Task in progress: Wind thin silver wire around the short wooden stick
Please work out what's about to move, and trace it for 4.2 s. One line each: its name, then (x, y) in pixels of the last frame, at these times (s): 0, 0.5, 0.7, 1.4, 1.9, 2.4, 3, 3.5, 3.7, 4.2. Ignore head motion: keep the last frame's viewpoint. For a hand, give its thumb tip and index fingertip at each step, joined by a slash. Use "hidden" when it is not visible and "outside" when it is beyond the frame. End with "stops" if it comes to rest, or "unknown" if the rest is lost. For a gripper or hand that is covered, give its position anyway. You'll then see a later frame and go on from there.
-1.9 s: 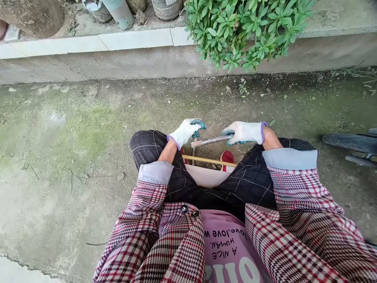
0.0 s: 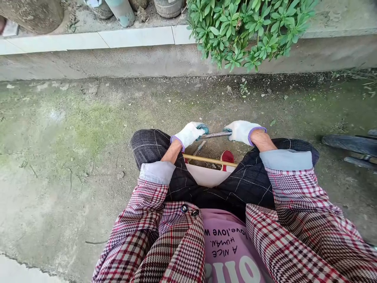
thick wooden stick wound with silver wire: (219, 134) (218, 110) (233, 96) (213, 140) (219, 112) (219, 113) (219, 115) (218, 140) (217, 137) (224, 104)
thinner short wooden stick with wire coil: (199, 149) (190, 149) (189, 150) (192, 150) (192, 150) (192, 149) (193, 150) (194, 151) (192, 148) hidden
left hand: (206, 132)/(207, 134) (207, 126)/(208, 127) (210, 131)/(212, 132) (203, 126)/(204, 125) (214, 139)/(216, 141) (204, 128)/(204, 129) (216, 140)/(217, 141) (205, 132)/(206, 133) (206, 130)/(206, 130) (214, 138)/(218, 140)
right hand: (232, 138)/(230, 136) (223, 127)/(222, 121) (228, 114)/(227, 107) (226, 146)/(227, 141) (223, 125)/(219, 111) unknown

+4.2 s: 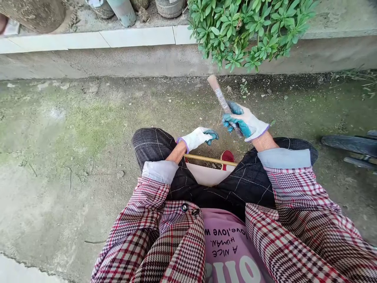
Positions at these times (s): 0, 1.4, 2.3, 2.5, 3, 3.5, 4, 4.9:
thick wooden stick wound with silver wire: (224, 104) (217, 112) (214, 121) (211, 122) (219, 137) (214, 114) (218, 132) (217, 117)
left hand: (214, 138)/(217, 140) (214, 134)/(215, 136) (214, 134)/(213, 136) (215, 138)/(212, 140) (205, 131)/(206, 131) (214, 137)/(218, 137) (205, 132)/(207, 133) (212, 137)/(215, 139)
right hand: (222, 118)/(220, 104) (219, 125)/(215, 113) (217, 131)/(209, 116) (213, 131)/(207, 118) (231, 139)/(221, 136) (219, 127)/(212, 111) (230, 135)/(222, 132) (220, 127)/(214, 115)

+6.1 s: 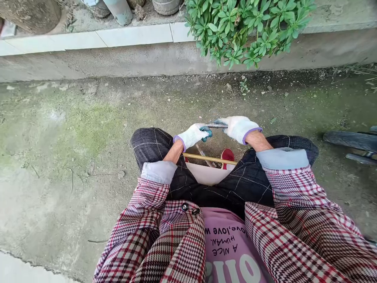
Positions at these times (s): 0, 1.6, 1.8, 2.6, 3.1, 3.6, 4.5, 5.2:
thick wooden stick wound with silver wire: (217, 126) (215, 141) (212, 124) (214, 117) (216, 111) (233, 88) (289, 57) (267, 92)
thinner short wooden stick with wire coil: (203, 156) hidden hidden hidden (215, 139) (204, 121) (209, 108) (200, 98)
thin silver wire strand: hidden hidden hidden hidden hidden (220, 116) (232, 101) (215, 111)
left hand: (208, 135)/(210, 136) (205, 133)/(206, 133) (209, 131)/(210, 131) (203, 138)/(204, 140) (202, 113)/(213, 122) (212, 124)/(214, 119) (204, 111)/(220, 109) (206, 107)/(203, 100)
right hand: (225, 130)/(218, 124) (228, 141)/(219, 139) (221, 134)/(213, 127) unknown

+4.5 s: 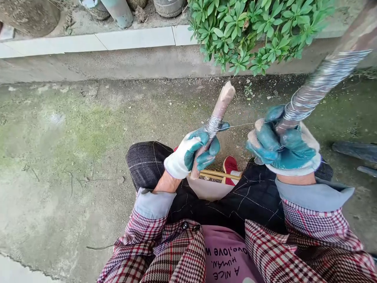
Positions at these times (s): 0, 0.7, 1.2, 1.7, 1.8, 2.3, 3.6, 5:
thick wooden stick wound with silver wire: (318, 85) (285, 122) (281, 101) (263, 99) (244, 108) (231, 112) (220, 121) (217, 144)
thinner short wooden stick with wire coil: (213, 127) (204, 116) (188, 120) (215, 132) (216, 142) (219, 149) hidden hidden
thin silver wire strand: (240, 125) (221, 133) (217, 121) hidden hidden hidden hidden hidden
left hand: (209, 134)/(225, 127) (211, 129)/(207, 117) (187, 112)/(203, 110) (210, 128)/(210, 127) (209, 130)/(207, 126) (215, 133)/(216, 126) (222, 138)/(223, 134) (215, 145)/(214, 145)
right hand: (285, 135)/(272, 121) (259, 157)/(242, 160) (246, 149)/(246, 141) (246, 129)/(248, 123) (237, 133)/(240, 126) (228, 132)/(233, 125) (218, 138)/(226, 133) (225, 157)/(223, 151)

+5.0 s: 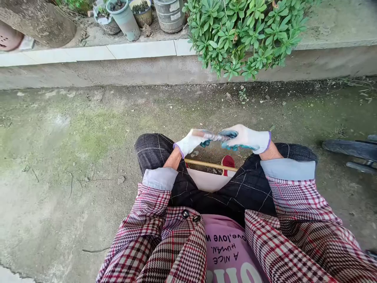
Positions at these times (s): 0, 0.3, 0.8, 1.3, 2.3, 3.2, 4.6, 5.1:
thick wooden stick wound with silver wire: (214, 137) (217, 128) (219, 144) (214, 127) (211, 151) (219, 127) (253, 108) (276, 108)
thin silver wire strand: hidden hidden hidden hidden hidden hidden (227, 123) (228, 141)
left hand: (212, 139)/(212, 139) (213, 145)/(215, 146) (206, 141)/(207, 142) (213, 139)/(213, 141) (211, 145)/(211, 145) (210, 143)/(211, 143) (213, 134)/(216, 125) (207, 151)/(214, 152)
right hand: (222, 147)/(219, 143) (225, 135)/(223, 132) (229, 148)/(226, 147) (220, 139)/(220, 136) (215, 142)/(215, 140) (228, 134)/(226, 131) (226, 140)/(223, 137) (232, 155)/(229, 137)

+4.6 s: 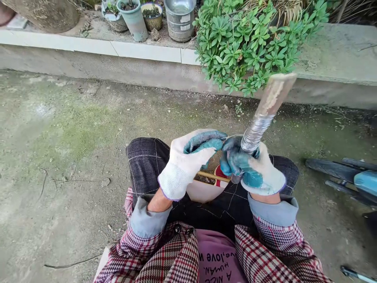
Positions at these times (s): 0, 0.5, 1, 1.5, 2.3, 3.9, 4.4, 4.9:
thick wooden stick wound with silver wire: (259, 126) (290, 131) (263, 144) (269, 143) (285, 147) hidden (295, 171) (290, 176)
thin silver wire strand: (232, 137) (236, 156) (224, 159) (228, 163) (231, 170) (235, 178) (232, 183) (233, 184)
left hand: (218, 146)/(221, 137) (214, 164)/(218, 164) (206, 175)/(205, 164) (212, 181)/(213, 173) (226, 188)/(218, 176) (230, 191)/(224, 180) (225, 192)/(218, 181) (229, 194)/(230, 183)
right hand: (231, 153)/(226, 150) (242, 172)/(237, 152) (236, 174)/(232, 159) (229, 172)/(227, 163) (228, 173)/(230, 170) unknown

